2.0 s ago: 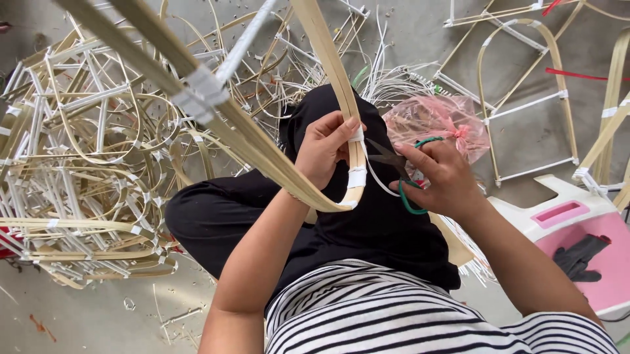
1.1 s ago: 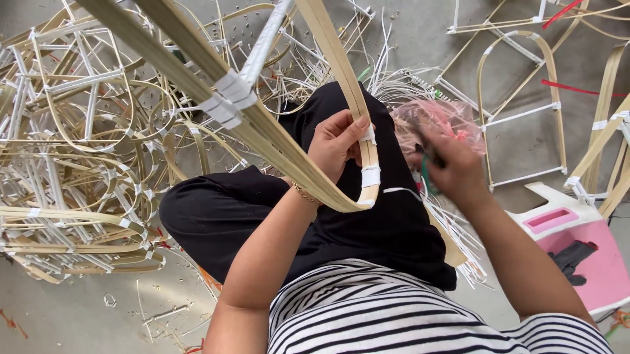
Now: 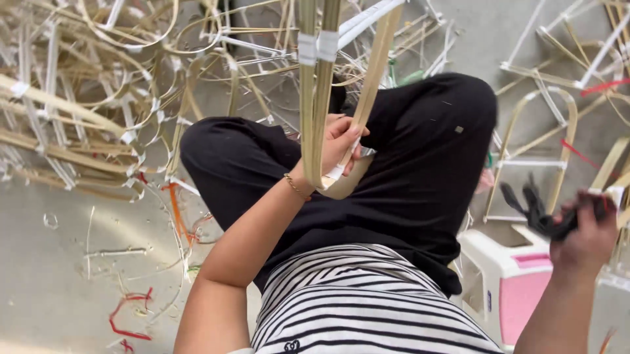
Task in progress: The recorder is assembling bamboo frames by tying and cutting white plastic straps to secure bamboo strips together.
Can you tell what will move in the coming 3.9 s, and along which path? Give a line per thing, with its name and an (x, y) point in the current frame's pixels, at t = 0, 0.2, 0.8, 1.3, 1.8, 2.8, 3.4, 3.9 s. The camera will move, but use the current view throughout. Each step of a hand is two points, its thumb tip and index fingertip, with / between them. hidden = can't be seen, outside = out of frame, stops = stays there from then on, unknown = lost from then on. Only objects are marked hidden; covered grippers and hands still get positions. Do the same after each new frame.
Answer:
dark gray work glove: (549, 214) (397, 138) (308, 114) (319, 141) (312, 79) (343, 141) (311, 126) (306, 115)
U-shaped bamboo frame with white crossbars: (354, 39) (338, 40) (363, 53) (359, 53) (351, 41) (338, 82) (348, 79) (349, 70)
left hand: (356, 128)/(366, 137) (344, 134)/(354, 142) (311, 158)/(319, 136) (310, 160)/(321, 140) (308, 156)/(317, 139) (310, 146)/(321, 140) (311, 154)/(318, 135) (311, 154)/(318, 136)
right hand: (575, 211)/(575, 207) (422, 128)/(416, 102) (322, 121)/(319, 116) (323, 122)/(322, 98) (313, 98)/(323, 90) (329, 119)/(327, 110) (312, 132)/(314, 122) (307, 126)/(314, 112)

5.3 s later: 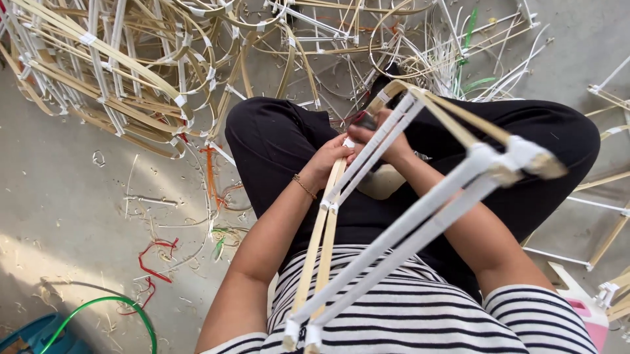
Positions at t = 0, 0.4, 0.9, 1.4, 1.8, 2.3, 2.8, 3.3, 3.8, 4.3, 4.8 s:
dark gray work glove: (363, 122) (370, 106) (378, 138) (386, 172) (444, 96) (409, 132) (416, 162) (401, 151) (405, 151) (397, 144) (446, 107)
U-shaped bamboo frame with white crossbars: (384, 167) (375, 147) (383, 72) (341, 96) (371, 142) (380, 142) (344, 116) (385, 140) (386, 143) (384, 159) (392, 157)
left hand: (355, 149)/(361, 142) (351, 143)/(361, 137) (360, 136)/(365, 113) (347, 119)/(366, 117) (366, 163)/(375, 170) (369, 169)/(380, 168) (292, 108)/(301, 110) (323, 167)/(333, 122) (368, 152)/(376, 163) (365, 166)/(366, 181) (371, 170)/(370, 183)
right hand: (351, 131)/(367, 125) (367, 123)/(376, 104) (357, 149)/(355, 157) (370, 158)/(362, 160) (409, 75)/(410, 68) (395, 104)/(392, 96) (428, 114)/(395, 118) (390, 124)/(378, 128) (403, 119)/(398, 103) (399, 120)/(412, 86) (428, 77)/(436, 75)

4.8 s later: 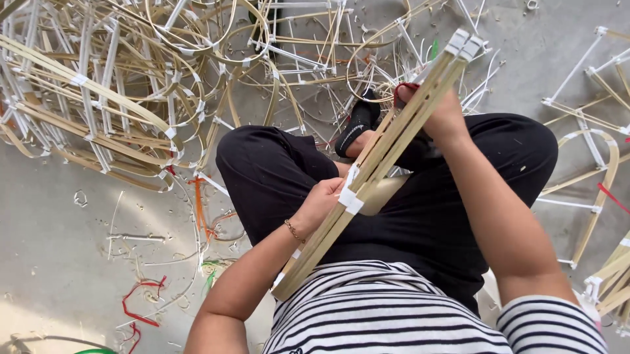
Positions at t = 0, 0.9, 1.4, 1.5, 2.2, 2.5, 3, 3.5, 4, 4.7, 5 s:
dark gray work glove: (411, 123) (357, 151) (402, 112) (381, 146) (556, 346) (582, 347) stops
U-shaped bamboo frame with white crossbars: (369, 172) (413, 88) (449, 102) (424, 80) (476, 140) (492, 165) (406, 92) (393, 113) (386, 123) (352, 106) (89, 97)
left hand: (351, 186)/(352, 198) (346, 183)/(356, 163) (346, 196)/(359, 176) (349, 195)/(363, 176) (321, 151)/(341, 140) (306, 142)/(326, 137) (289, 96)/(322, 83) (326, 121)/(337, 94) (317, 119)/(336, 102) (301, 101)/(312, 81) (98, 64)/(129, 54)
right hand: (392, 97)/(399, 96) (348, 155)/(366, 120) (379, 117)/(386, 116) (366, 138)/(370, 135) (564, 301)/(599, 304) (583, 231)/outside (491, 93)/(466, 108) (490, 90)/(459, 90) (476, 99)/(459, 109) (462, 85)/(427, 83) (522, 83)/(513, 70)

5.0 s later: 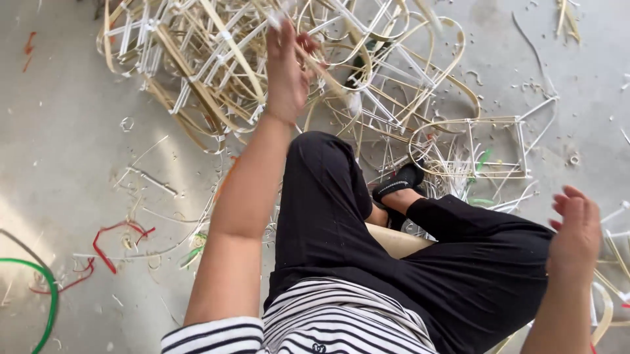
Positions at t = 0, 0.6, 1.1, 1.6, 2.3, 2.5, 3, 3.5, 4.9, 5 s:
U-shaped bamboo frame with white crossbars: (330, 44) (234, 19) stops
U-shaped bamboo frame with white crossbars: (559, 335) (559, 335) (559, 335) (586, 347) (498, 212) (481, 186) (471, 185) (457, 189) (485, 172) (491, 166)
left hand: (287, 29)/(297, 35) (335, 131)/(325, 130) (325, 137)/(316, 135) (331, 136)/(323, 133) (453, 166)/(473, 146) (440, 149)/(441, 138) (421, 162)/(427, 161) (402, 162)/(409, 166) (424, 159)/(427, 136) (424, 162)/(428, 139)
right hand: (573, 199)/(565, 188) (510, 281)/(501, 276) (504, 301)/(514, 308) (557, 349)/outside (623, 277)/outside (550, 260)/(588, 228) (512, 228)/(537, 200) (498, 239)/(533, 204) (590, 215)/(545, 195) (610, 216)/(559, 192)

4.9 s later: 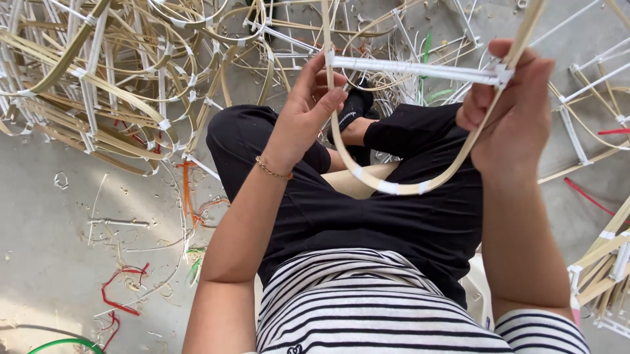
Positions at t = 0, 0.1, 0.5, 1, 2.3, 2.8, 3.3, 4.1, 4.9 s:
dark gray work glove: (591, 322) (591, 322) (591, 322) (591, 322) (591, 322) (591, 322) (591, 322) (387, 143) (432, 143)
U-shaped bamboo frame with white crossbars: (418, 69) (419, 60) (385, 75) (387, 76) (481, 134) (495, 144) (512, 186) (503, 81) (426, 73)
left hand: (339, 88)/(336, 54) (342, 91)/(340, 57) (333, 92)/(341, 82) (277, 25)/outside (442, 238)/(457, 160) (359, 176)/(378, 154) (391, 205)/(402, 199) (375, 156)/(380, 151) (335, 167)/(351, 155)
right hand: (553, 72)/(496, 67) (571, 70)/(504, 62) (509, 124)/(475, 68) (454, 116)/(449, 85) (478, 108)/(473, 75) (551, 95)/(537, 79) (603, 219)/outside (392, 143)/(402, 110) (419, 111)/(419, 91)

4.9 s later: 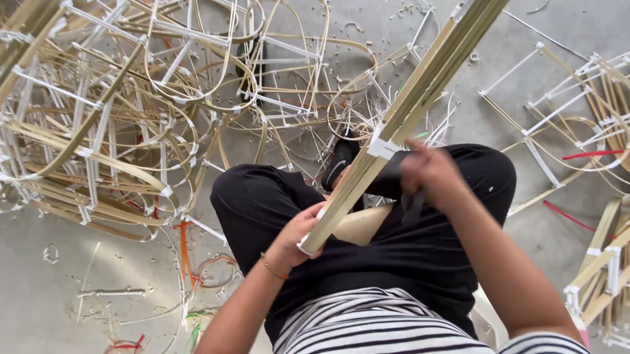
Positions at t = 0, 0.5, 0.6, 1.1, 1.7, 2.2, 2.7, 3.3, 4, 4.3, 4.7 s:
dark gray work glove: (409, 192) (346, 181) (367, 175) (382, 123) (371, 214) (342, 217) (348, 181) (386, 126) (398, 125) (341, 201) (337, 204)
U-shaped bamboo frame with white crossbars: (394, 133) (371, 205) (368, 201) (356, 195) (326, 173) (328, 181) (373, 203) (360, 202) (348, 137) (316, 119) (341, 138)
left hand: (327, 221)/(340, 208) (333, 191)/(345, 193) (333, 190)/(347, 193) (340, 199)/(348, 212) (284, 172)/(288, 177) (320, 212)/(332, 219) (328, 209)/(337, 229) (334, 216)/(347, 228) (328, 236)/(343, 217) (328, 221)/(335, 207) (325, 222)/(330, 207)
right hand: (394, 164)/(391, 148) (347, 164)/(338, 164) (364, 156)/(354, 146) (377, 122)/(384, 126) (361, 175)/(348, 167) (339, 178)/(326, 177) (347, 166)/(366, 134) (358, 141)/(366, 134) (386, 122)/(390, 130) (339, 191)/(334, 176) (327, 194)/(324, 176)

